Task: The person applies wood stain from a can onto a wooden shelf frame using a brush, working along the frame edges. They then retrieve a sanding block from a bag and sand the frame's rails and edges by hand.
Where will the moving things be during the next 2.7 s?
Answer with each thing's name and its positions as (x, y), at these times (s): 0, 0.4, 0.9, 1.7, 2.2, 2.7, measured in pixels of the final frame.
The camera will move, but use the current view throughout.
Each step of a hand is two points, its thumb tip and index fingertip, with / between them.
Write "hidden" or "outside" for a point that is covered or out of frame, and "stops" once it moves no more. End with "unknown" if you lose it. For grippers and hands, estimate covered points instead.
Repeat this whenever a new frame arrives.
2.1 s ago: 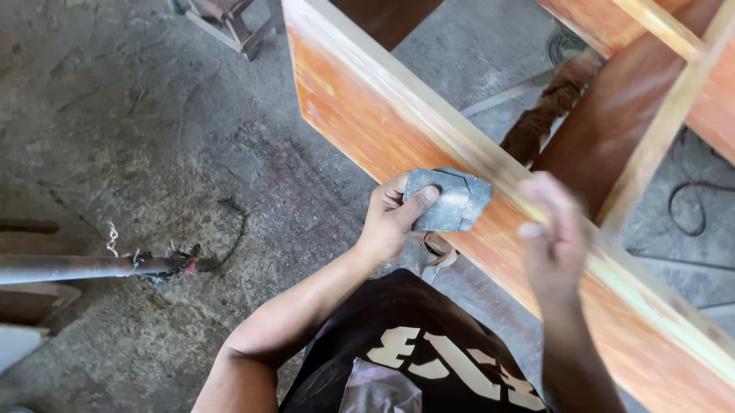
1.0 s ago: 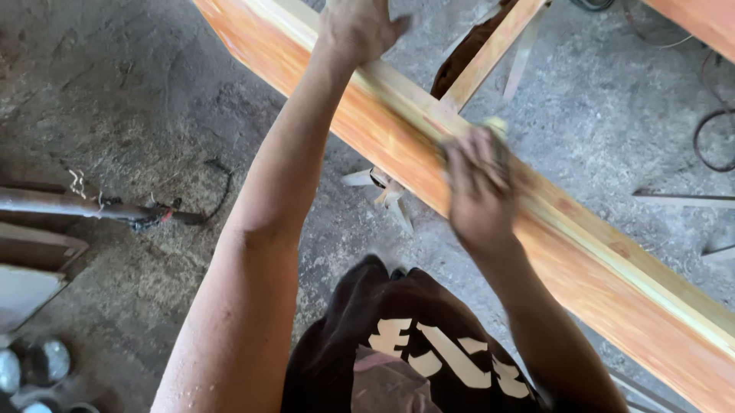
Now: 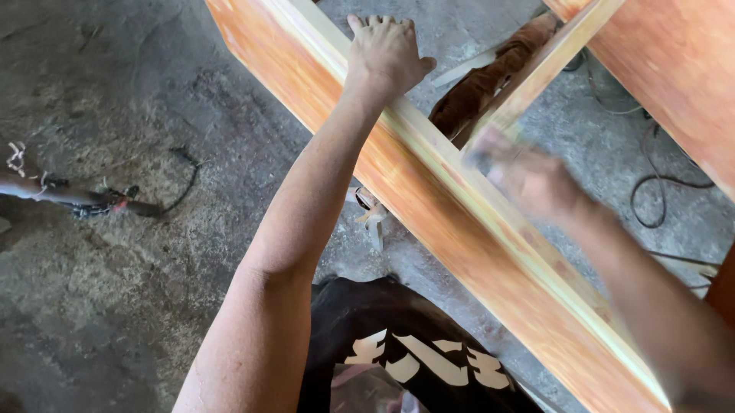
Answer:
gray and yellow sanding block: (487, 147) (562, 63) (496, 117) (579, 41) (528, 72) (562, 38)
left hand: (432, 61)/(403, 38) (423, 56)/(391, 30) (414, 63)/(380, 40) (415, 59)/(382, 40) (416, 61)/(385, 31) (409, 66)/(375, 48)
right hand: (501, 152)/(488, 134) (540, 93)/(534, 76) (513, 120)/(509, 98) (536, 85)/(536, 62) (531, 95)/(528, 73) (575, 49)/(570, 30)

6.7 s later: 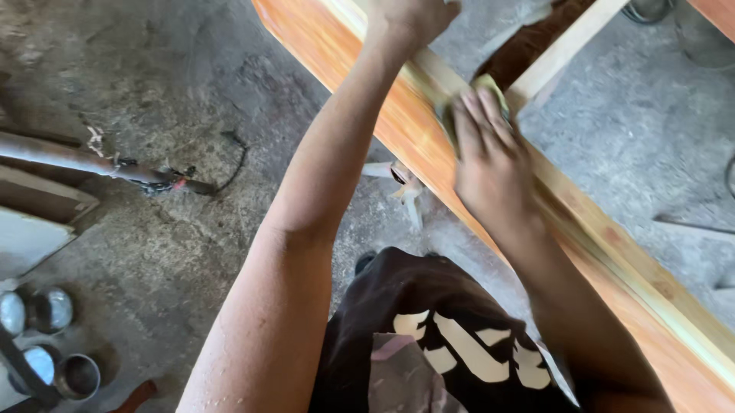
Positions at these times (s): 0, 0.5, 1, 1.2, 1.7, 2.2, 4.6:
gray and yellow sanding block: (475, 109) (509, 142) (453, 91) (528, 154) (485, 118) (456, 88) outside
right hand: (466, 130)/(466, 105) (478, 141)/(481, 109) (460, 119)/(457, 90) (494, 139)/(498, 118) (474, 140)/(475, 114) (460, 126)/(457, 93) (729, 373)/outside

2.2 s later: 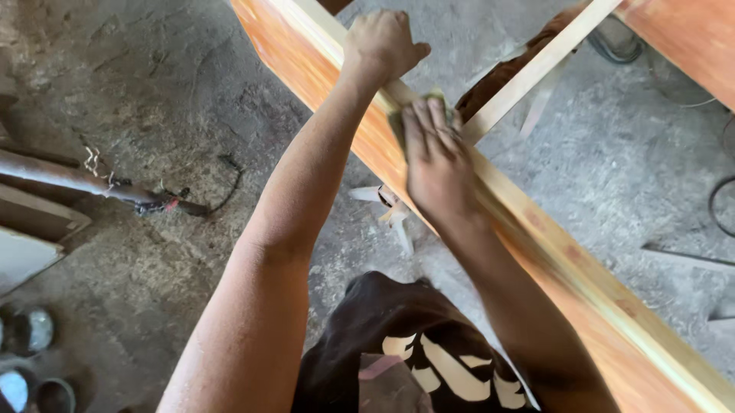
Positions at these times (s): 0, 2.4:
gray and yellow sanding block: (421, 117) (710, 405)
left hand: (429, 45)/(399, 33) (378, 226)/(372, 176)
right hand: (426, 150)/(423, 122) (680, 385)/(688, 362)

